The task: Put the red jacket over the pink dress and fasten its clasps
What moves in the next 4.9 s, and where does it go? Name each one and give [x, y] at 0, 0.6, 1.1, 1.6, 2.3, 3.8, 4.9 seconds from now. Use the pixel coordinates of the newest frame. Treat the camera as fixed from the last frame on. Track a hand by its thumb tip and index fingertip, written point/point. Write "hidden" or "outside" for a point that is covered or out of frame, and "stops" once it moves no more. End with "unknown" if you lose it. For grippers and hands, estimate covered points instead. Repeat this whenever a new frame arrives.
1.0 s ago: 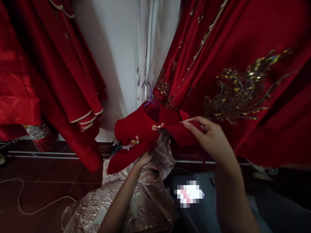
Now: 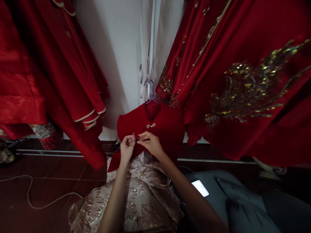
left hand: [135, 141]/[133, 138] [134, 139]/[132, 135] [134, 140]/[134, 136] [129, 148]/[128, 143] [141, 157]/[139, 155] [138, 159]/[138, 156] [138, 159]/[137, 155]
right hand: [137, 143]/[139, 137] [137, 137]/[137, 135] [137, 136]/[136, 135] [147, 138]/[145, 137] [150, 154]/[155, 153] [142, 156]/[140, 152] [144, 156]/[142, 154]

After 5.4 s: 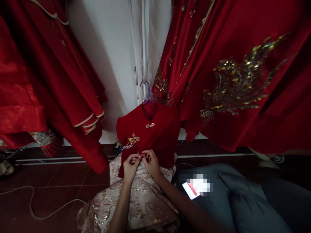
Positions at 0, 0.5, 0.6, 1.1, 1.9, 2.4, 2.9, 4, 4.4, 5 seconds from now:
red jacket with floral clasps: [148, 134] [149, 134] [149, 134] [150, 134] [150, 132] [154, 133] [155, 132] [147, 114] [148, 116] [124, 146]
pink brocade dress: [138, 199] [138, 199] [138, 199] [138, 199] [138, 199] [138, 199] [138, 199] [138, 199] [138, 199] [147, 174]
left hand: [141, 159]/[139, 156] [141, 159]/[139, 157] [142, 159]/[139, 157] [143, 158]/[142, 158] [137, 138]/[137, 138] [152, 127]/[152, 126] [154, 126]/[151, 124] [122, 123]/[118, 113] [119, 121]/[119, 121] [126, 128]/[119, 117]
right hand: [145, 158]/[143, 154] [145, 157]/[143, 154] [145, 157]/[143, 155] [148, 158]/[146, 156] [149, 158]/[147, 157] [149, 158]/[147, 157] [154, 150]/[152, 150] [158, 110]/[165, 111] [167, 114]/[173, 117] [176, 113]/[175, 115]

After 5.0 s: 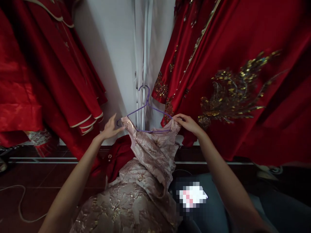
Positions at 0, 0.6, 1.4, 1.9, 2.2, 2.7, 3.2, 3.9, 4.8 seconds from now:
red jacket with floral clasps: [119, 155] [119, 155] [119, 155] [119, 155] [119, 155] [119, 155] [119, 155] [119, 155] [115, 143]
left hand: [123, 131]/[118, 119] [120, 136]/[118, 141] [148, 140]/[150, 140] [155, 140]/[157, 140] [123, 130]/[124, 131] [116, 131]/[117, 131] [124, 122]/[127, 123] [112, 127]/[113, 129] [125, 114]/[127, 118]
right hand: [174, 119]/[173, 121] [185, 131]/[184, 132] [197, 119]/[196, 119] [175, 116]/[173, 116] [174, 116]/[175, 117] [174, 114]/[175, 117] [173, 115]/[174, 120] [173, 116]/[174, 120] [149, 130]/[144, 130]

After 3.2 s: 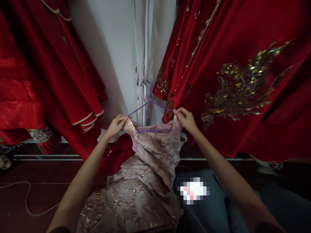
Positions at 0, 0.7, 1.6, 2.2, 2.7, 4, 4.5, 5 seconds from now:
red jacket with floral clasps: [120, 153] [120, 153] [117, 139] [121, 135] [142, 119] [149, 119] [148, 121] [148, 129]
pink brocade dress: [143, 179] [143, 179] [139, 193] stops
left hand: [125, 119]/[128, 120] [113, 124]/[114, 126] [126, 111]/[128, 115] [129, 113]/[130, 116] [129, 113]/[129, 118] [135, 122]/[134, 120] [132, 122]/[130, 120] [143, 132]/[143, 128]
right hand: [174, 112]/[176, 116] [174, 112]/[176, 116] [150, 126]/[145, 127] [147, 125]/[146, 119] [189, 111]/[184, 106] [167, 113]/[167, 118] [152, 126]/[154, 126] [154, 131]/[152, 129]

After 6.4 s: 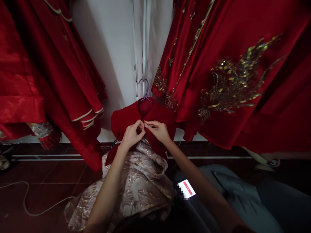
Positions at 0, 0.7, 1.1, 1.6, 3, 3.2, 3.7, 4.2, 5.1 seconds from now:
left hand: [143, 131]/[144, 128] [143, 128]/[141, 125] [143, 127]/[142, 126] [144, 128]/[145, 127] [139, 140]/[135, 135] [137, 140]/[136, 140] [151, 144]/[151, 141] [131, 137]/[128, 135] [129, 136]/[129, 134]
right hand: [146, 127]/[144, 122] [146, 126]/[144, 123] [146, 126]/[144, 121] [148, 126]/[146, 120] [157, 140]/[160, 138] [156, 143]/[159, 141] [157, 147]/[159, 140] [156, 145]/[157, 142] [133, 135]/[133, 133]

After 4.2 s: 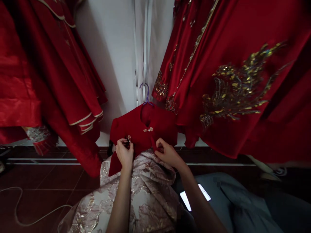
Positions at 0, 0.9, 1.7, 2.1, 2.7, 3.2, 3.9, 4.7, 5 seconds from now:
left hand: [131, 143]/[127, 141] [129, 142]/[129, 139] [132, 143]/[132, 139] [131, 144]/[130, 141] [132, 155]/[127, 152] [133, 153]/[130, 149] [137, 151]/[134, 149] stops
right hand: [156, 152]/[157, 148] [133, 140]/[132, 138] [136, 140]/[136, 134] [136, 140]/[136, 133] [155, 147]/[154, 147] [152, 154]/[152, 152] [139, 144]/[139, 144] [140, 145]/[139, 146] [139, 148]/[138, 147]

